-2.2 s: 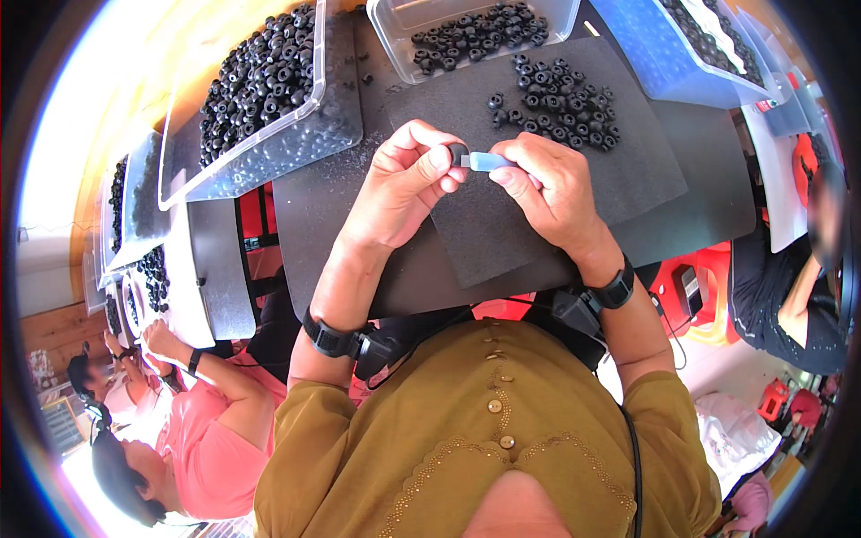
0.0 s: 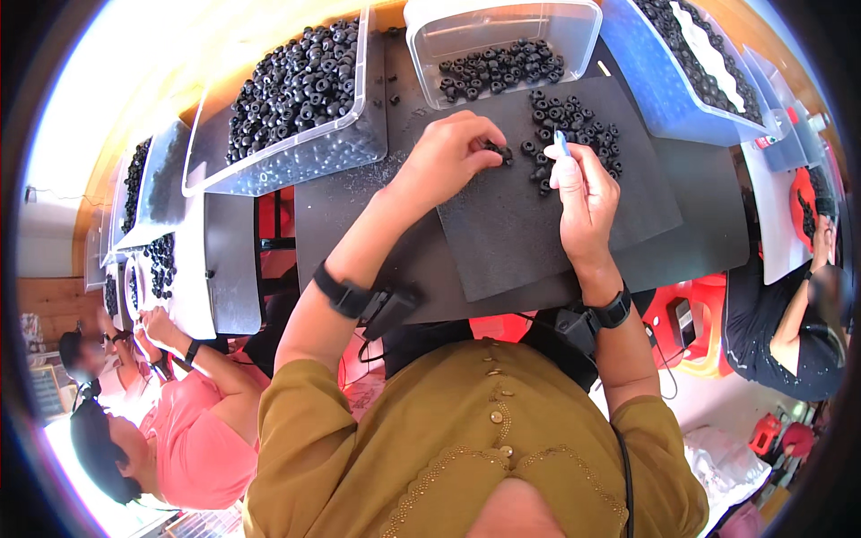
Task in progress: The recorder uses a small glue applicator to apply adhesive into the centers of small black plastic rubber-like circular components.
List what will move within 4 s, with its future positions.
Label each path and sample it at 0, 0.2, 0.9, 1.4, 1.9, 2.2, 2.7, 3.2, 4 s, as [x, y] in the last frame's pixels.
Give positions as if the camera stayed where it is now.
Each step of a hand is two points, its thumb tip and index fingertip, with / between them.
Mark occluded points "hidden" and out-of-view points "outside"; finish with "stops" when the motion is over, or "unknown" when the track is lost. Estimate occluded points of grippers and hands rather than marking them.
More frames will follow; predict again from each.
small blue applicator tool: [561, 143] [538, 158] [502, 182] [501, 185] [529, 181] [529, 183] [546, 158] [501, 185] [561, 143]
black ring-shaped component: [492, 145] [483, 172] [475, 169] [476, 174] [490, 193] [498, 193] [487, 179] [476, 170] [316, 60]
left hand: [487, 155]/[499, 138] [478, 175]/[479, 159] [458, 166]/[469, 153] [459, 171]/[472, 160] [475, 178]/[492, 185] [487, 183]/[496, 181] [476, 177]/[487, 171] [457, 165]/[474, 159] [331, 73]/[320, 49]
right hand: [560, 156]/[552, 152] [538, 166]/[534, 162] [504, 191]/[509, 181] [503, 194]/[509, 184] [503, 193]/[508, 167] [500, 201]/[505, 185] [522, 179]/[521, 177] [506, 193]/[510, 185] [561, 155]/[553, 150]

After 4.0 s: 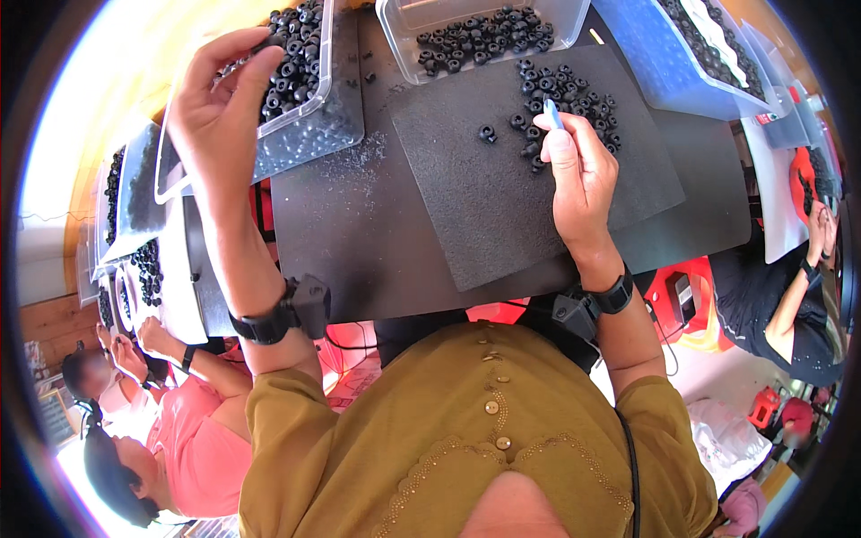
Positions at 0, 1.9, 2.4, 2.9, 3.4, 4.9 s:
small blue applicator tool: [553, 116] [491, 157] [523, 155] [532, 155] [498, 159] [534, 138]
black ring-shaped component: [487, 134] [463, 144] [474, 155] [495, 159] [464, 143] [493, 201]
left hand: [290, 57]/[276, 34] [443, 143]/[456, 131] [452, 146]/[472, 148] [473, 151]/[488, 143] [442, 140]/[464, 128] [483, 188]/[486, 184]
right hand: [554, 129]/[544, 123] [497, 164]/[501, 156] [495, 164]/[502, 138] [495, 171]/[509, 160] [498, 168]/[505, 159] [506, 154]/[511, 157]

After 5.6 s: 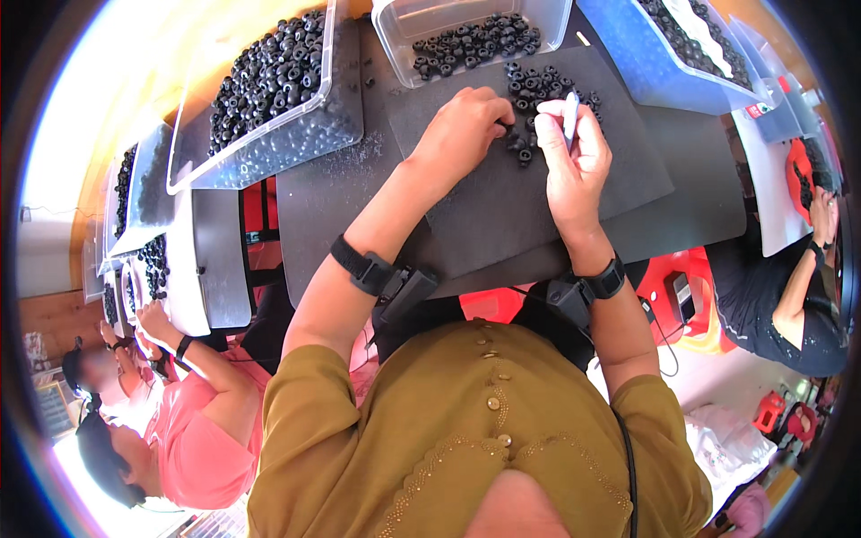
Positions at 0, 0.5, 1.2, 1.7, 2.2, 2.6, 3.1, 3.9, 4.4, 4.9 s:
small blue applicator tool: [570, 117] [524, 115] [502, 104] [476, 126] [476, 124] [476, 124] [512, 107] [506, 118] [477, 128] [476, 127]
black ring-shaped component: [510, 129] [457, 121] [443, 112] [441, 112] [446, 115] [446, 115] [455, 127] [466, 121] [448, 117] [447, 118]
left hand: [494, 131]/[506, 116] [447, 122]/[458, 107] [429, 117]/[438, 99] [423, 117]/[437, 100] [430, 119]/[442, 105] [432, 121]/[441, 108] [437, 125]/[452, 120] [454, 123]/[467, 115] [426, 116]/[444, 104] [430, 116]/[443, 110]
right hand: [543, 116]/[544, 111] [517, 127]/[517, 113] [497, 110]/[497, 103] [479, 135]/[485, 119] [481, 131]/[488, 122] [481, 133]/[488, 123] [489, 122]/[493, 101] [481, 135]/[496, 125] stops

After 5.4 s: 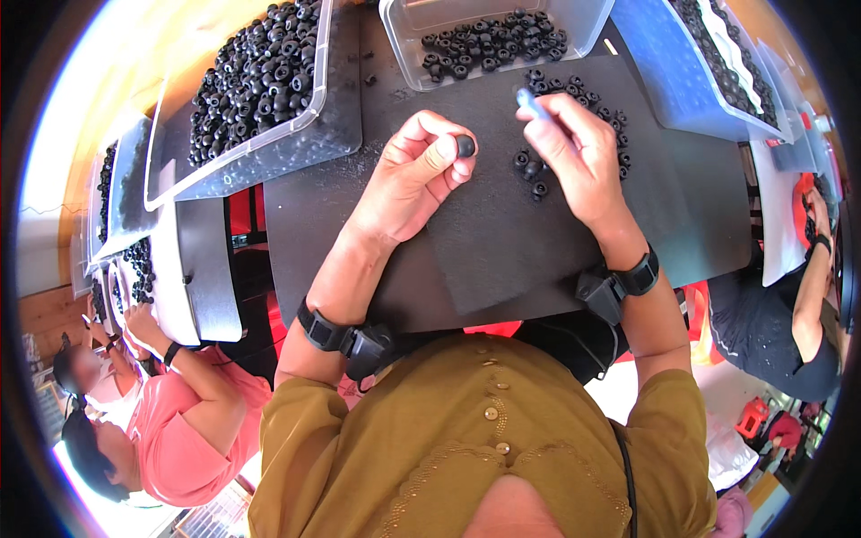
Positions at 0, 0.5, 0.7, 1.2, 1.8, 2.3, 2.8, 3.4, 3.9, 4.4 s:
small blue applicator tool: [534, 108] [530, 149] [583, 106] [580, 107] [544, 136] [504, 144] [498, 147] [496, 147] [499, 149] [529, 151]
black ring-shaped component: [464, 145] [489, 174] [333, 78] hidden hidden hidden hidden hidden hidden hidden
black ring-shaped component: [521, 160] [521, 160] [521, 160] [523, 163] [473, 142] [457, 131] [464, 138] [464, 136] [470, 141] [487, 155]
left hand: [446, 139]/[453, 134] [476, 172]/[477, 165] [324, 89]/[310, 72] [513, 169]/[525, 150] [469, 154]/[478, 121] [435, 134]/[453, 110] [446, 139]/[457, 124] [445, 139]/[453, 125] [455, 142]/[457, 129] [467, 146]/[476, 142]
right hand: [525, 125]/[528, 118] [503, 162]/[507, 156] [553, 107]/[558, 111] [554, 105]/[562, 106] [518, 133]/[525, 124] [504, 158]/[509, 142] [501, 159]/[504, 143] [502, 156]/[505, 145] [506, 153]/[511, 142] [504, 159]/[497, 118]

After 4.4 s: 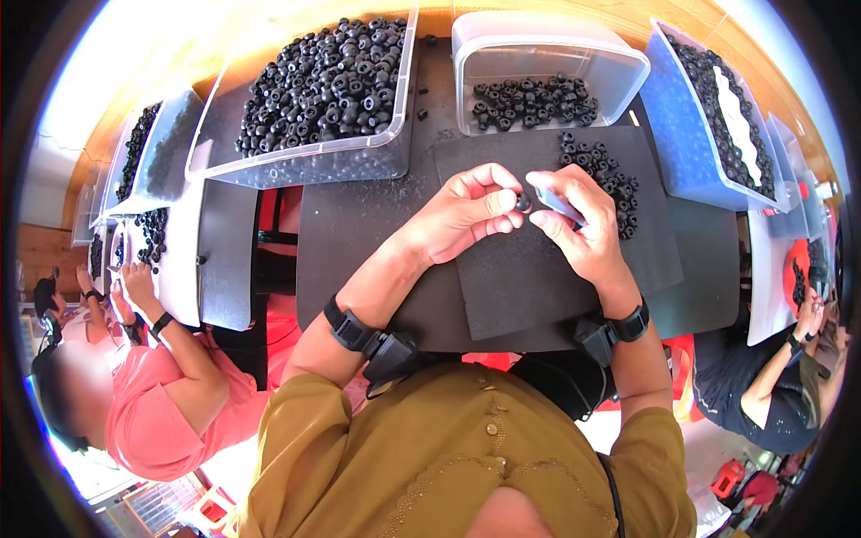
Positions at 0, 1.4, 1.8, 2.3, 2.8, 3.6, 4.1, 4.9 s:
small blue applicator tool: [558, 206] [546, 193] [538, 201] [537, 198] [535, 194] [598, 141] [586, 158] [536, 196]
black ring-shaped component: [522, 203] [511, 178] [515, 188] [513, 185] [511, 183] hidden hidden hidden
black ring-shaped component: [557, 223] [557, 223] [557, 223] [557, 223] [557, 223] [557, 223] [524, 185] [507, 177]
left hand: [508, 193]/[514, 191] [492, 180]/[503, 164] [501, 186]/[512, 175] [498, 186]/[511, 174] [497, 183]/[509, 172] [502, 189]/[522, 177] [517, 190]/[529, 179] [490, 176]/[506, 163]
right hand: [536, 209]/[537, 174] [541, 202]/[541, 191] [542, 210]/[548, 203] [540, 208]/[547, 198] [539, 205]/[546, 197] [600, 155]/[601, 146] [586, 167]/[585, 160] [537, 205]/[543, 195]

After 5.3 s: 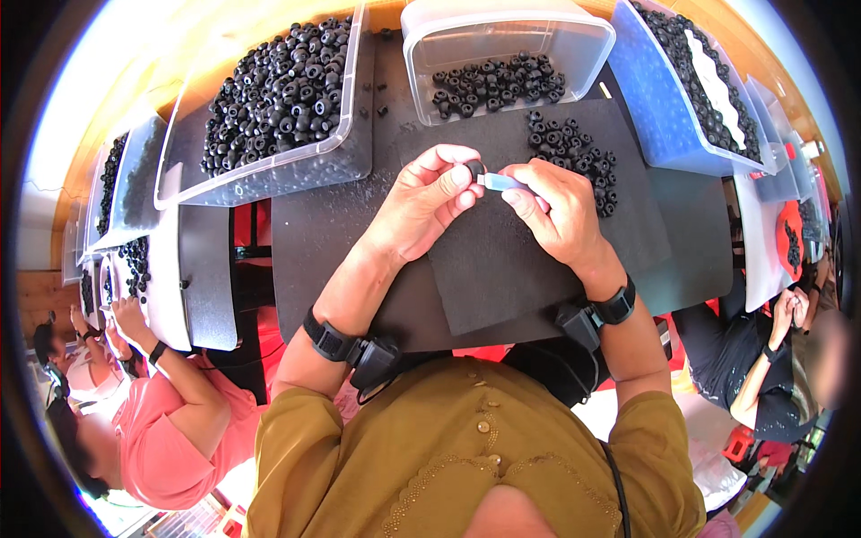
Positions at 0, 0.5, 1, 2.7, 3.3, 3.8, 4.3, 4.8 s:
small blue applicator tool: [500, 183] [497, 165] [534, 175] [519, 184] [508, 183] [565, 128] [567, 128] [511, 175]
black ring-shaped component: [474, 169] [475, 178] [490, 180] [486, 178] [481, 175] [337, 96] hidden hidden
black ring-shaped component: [534, 228] [534, 228] [534, 228] [534, 228] [534, 228] [534, 228] [532, 226] [464, 167]
left hand: [458, 172]/[470, 157] [466, 181]/[467, 173] [473, 173]/[483, 170] [473, 180]/[488, 168] [466, 175]/[480, 163] [324, 103]/[319, 79] [524, 232]/[537, 217] [451, 170]/[463, 149]
right hand: [506, 192]/[511, 181] [516, 172]/[522, 166] [505, 192]/[506, 161] [523, 191]/[525, 182] [513, 193]/[524, 184] [567, 139]/[564, 137] [570, 136]/[567, 136] [514, 183]/[518, 173]

